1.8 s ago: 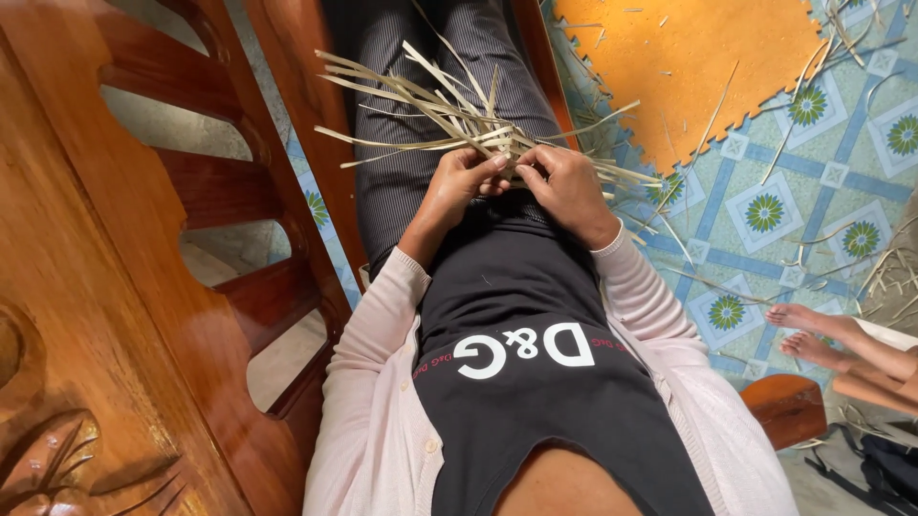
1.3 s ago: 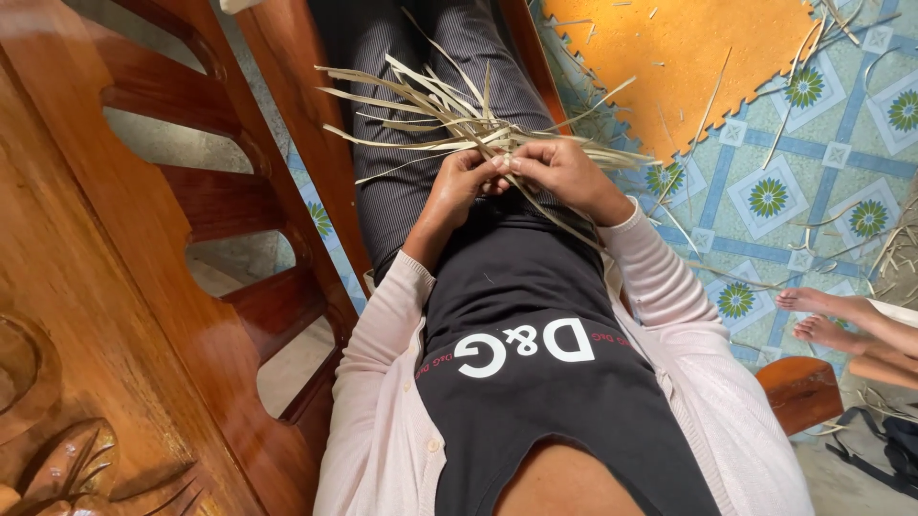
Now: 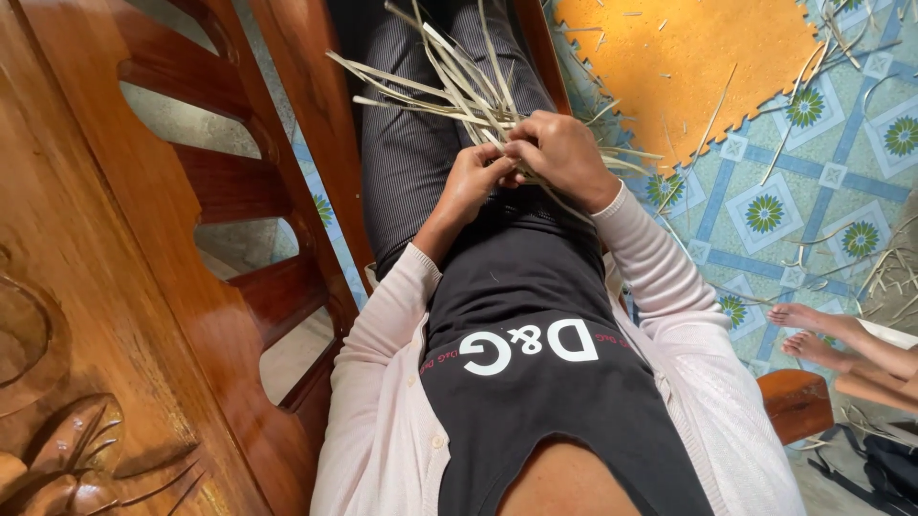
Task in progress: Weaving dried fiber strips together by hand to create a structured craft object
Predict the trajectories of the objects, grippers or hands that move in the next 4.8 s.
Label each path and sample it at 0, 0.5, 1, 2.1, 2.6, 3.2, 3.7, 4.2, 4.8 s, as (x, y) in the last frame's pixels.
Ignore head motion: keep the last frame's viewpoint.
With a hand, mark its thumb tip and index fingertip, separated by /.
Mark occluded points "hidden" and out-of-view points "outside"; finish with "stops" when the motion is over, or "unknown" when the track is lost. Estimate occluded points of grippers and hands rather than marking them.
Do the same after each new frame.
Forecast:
left hand: (520, 156)/(521, 157) (517, 151)/(520, 156) (520, 149)/(519, 156) (518, 155)/(521, 158) (511, 154)/(510, 142) (519, 158)/(517, 146) (511, 155)/(514, 149) (515, 157)/(513, 153) (516, 156)/(517, 147)
right hand: (508, 143)/(511, 136) (531, 163)/(527, 161) (540, 161)/(536, 160) (572, 89)/(541, 74) (520, 137)/(511, 133) (513, 140)/(516, 132) (514, 147)/(518, 139) (531, 172)/(524, 168) (528, 157)/(528, 151)

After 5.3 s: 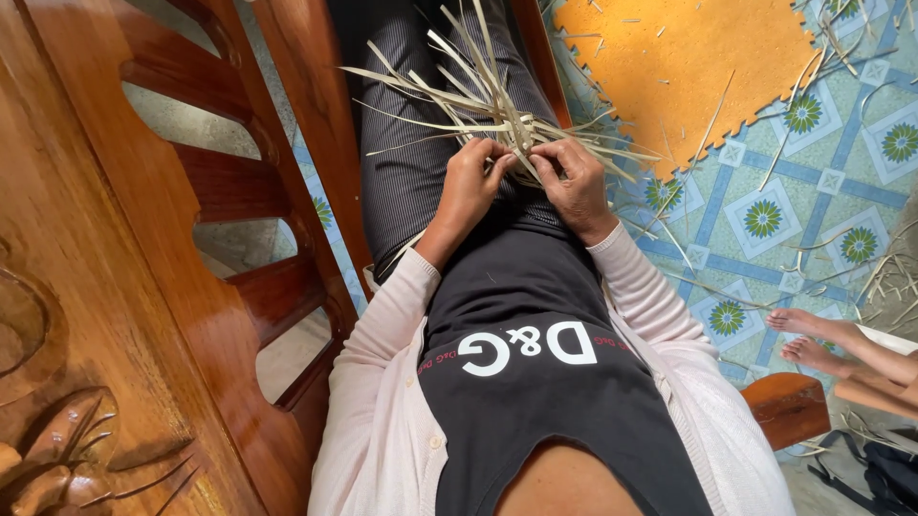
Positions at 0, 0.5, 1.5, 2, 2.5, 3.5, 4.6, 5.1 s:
left hand: (514, 155)/(510, 152) (516, 161)/(516, 152) (506, 166)/(506, 143) (510, 168)/(519, 152) (524, 155)/(529, 147) (537, 151)/(532, 148) (523, 174)/(512, 145) (515, 145)/(506, 137)
right hand: (531, 154)/(532, 148) (521, 163)/(512, 138) (526, 163)/(519, 143) (530, 173)/(525, 165) (530, 174)/(529, 169) (568, 154)/(537, 170) (530, 167)/(530, 145) (535, 173)/(518, 156)

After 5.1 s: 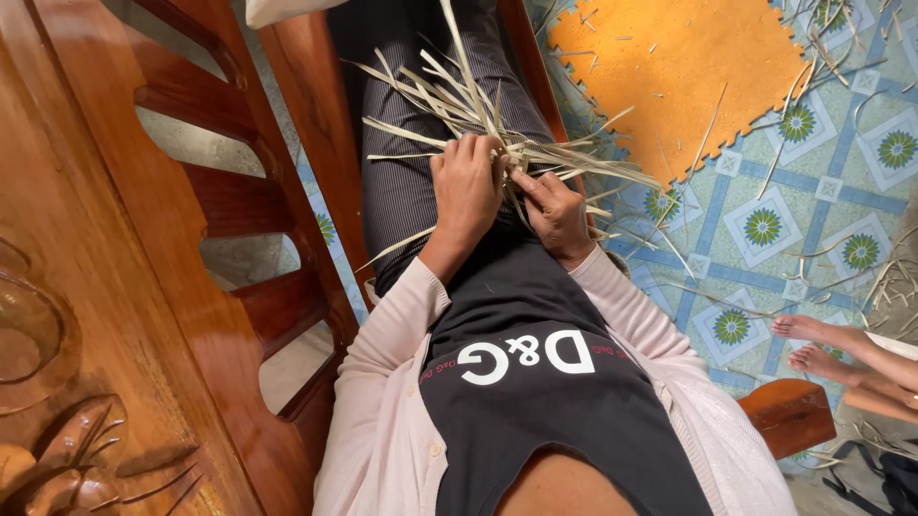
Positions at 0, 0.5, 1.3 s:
left hand: (506, 158)/(497, 150) (514, 168)/(505, 171) (513, 166)/(513, 168)
right hand: (527, 185)/(509, 168) (523, 176)/(528, 168) (533, 179)/(524, 191)

